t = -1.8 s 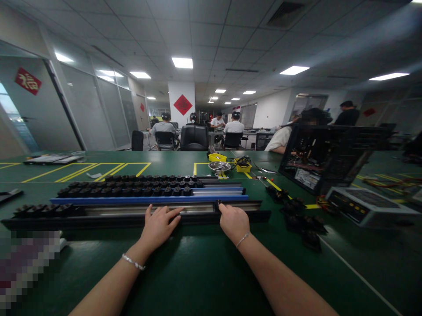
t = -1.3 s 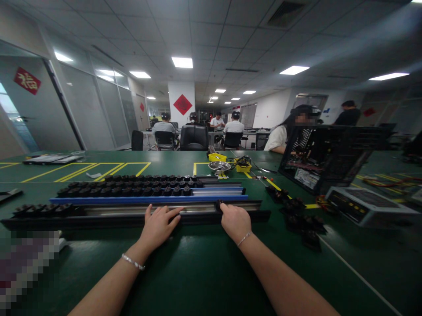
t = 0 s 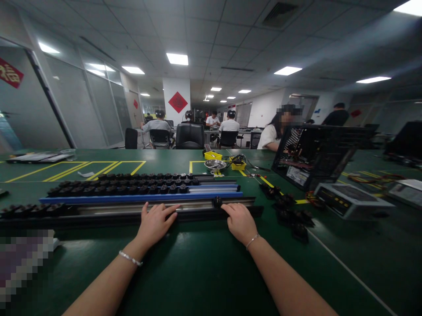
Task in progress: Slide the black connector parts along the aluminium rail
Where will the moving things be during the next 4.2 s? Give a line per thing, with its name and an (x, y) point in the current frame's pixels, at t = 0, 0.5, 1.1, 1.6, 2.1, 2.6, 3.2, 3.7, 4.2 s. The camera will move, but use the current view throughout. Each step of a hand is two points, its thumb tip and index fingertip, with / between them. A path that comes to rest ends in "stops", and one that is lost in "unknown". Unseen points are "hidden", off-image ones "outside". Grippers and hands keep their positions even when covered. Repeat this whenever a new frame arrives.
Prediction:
black connector part: (217, 202) (218, 201) (221, 202) (224, 201) (225, 202) (227, 201) (229, 201) (232, 200) (234, 201)
right hand: (231, 217)/(221, 207) (230, 214)/(222, 207) (233, 212)/(224, 206) (235, 212)/(228, 207) (236, 212)/(228, 207) (238, 211)/(231, 207) (240, 210)/(234, 207) (243, 210)/(236, 208) (244, 210)/(238, 207)

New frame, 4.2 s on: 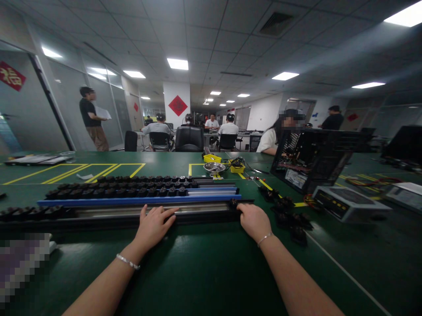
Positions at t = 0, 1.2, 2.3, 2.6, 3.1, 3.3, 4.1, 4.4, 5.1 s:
black connector part: (233, 205) (238, 204) (241, 204) (244, 204) (248, 204) (249, 204) (252, 203) stops
right hand: (243, 213)/(237, 211) (247, 211)/(242, 209) (251, 210)/(245, 209) (253, 210)/(247, 209) (256, 210)/(251, 210) (257, 208)/(253, 208) (249, 204)/(250, 199) (250, 203)/(252, 199) (250, 204)/(256, 198)

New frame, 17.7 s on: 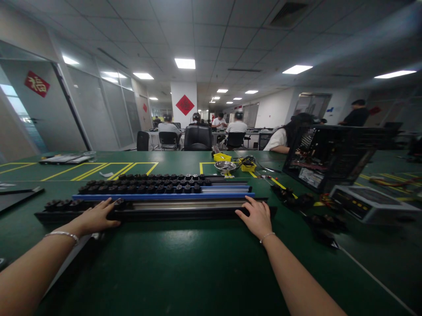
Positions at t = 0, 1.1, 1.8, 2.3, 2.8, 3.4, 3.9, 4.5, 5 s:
black connector part: (120, 205) (123, 205) (124, 205) (125, 204) (127, 204) (129, 204) (131, 204) (133, 205) (135, 204)
left hand: (118, 221)/(115, 202) (120, 221)/(118, 201) (120, 221)/(119, 201) (121, 222)/(120, 201) (122, 222)/(123, 201) (125, 224)/(123, 201) (126, 224)/(126, 201) (129, 225)/(128, 201) (131, 226)/(130, 202)

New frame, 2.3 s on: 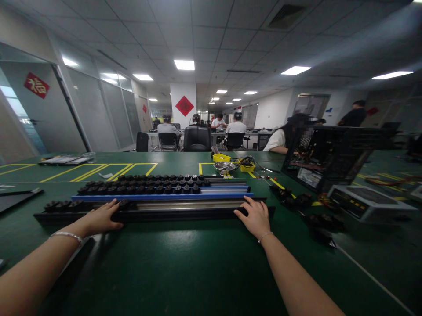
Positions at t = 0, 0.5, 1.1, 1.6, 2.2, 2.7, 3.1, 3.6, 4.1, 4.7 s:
black connector part: (125, 205) (126, 205) (128, 205) (130, 205) (132, 206) (134, 205) (135, 205) (135, 204) (136, 205) hidden
left hand: (120, 223)/(119, 202) (121, 223)/(122, 201) (124, 225)/(123, 202) (125, 225)/(125, 202) (128, 226)/(127, 202) (130, 226)/(129, 202) stops

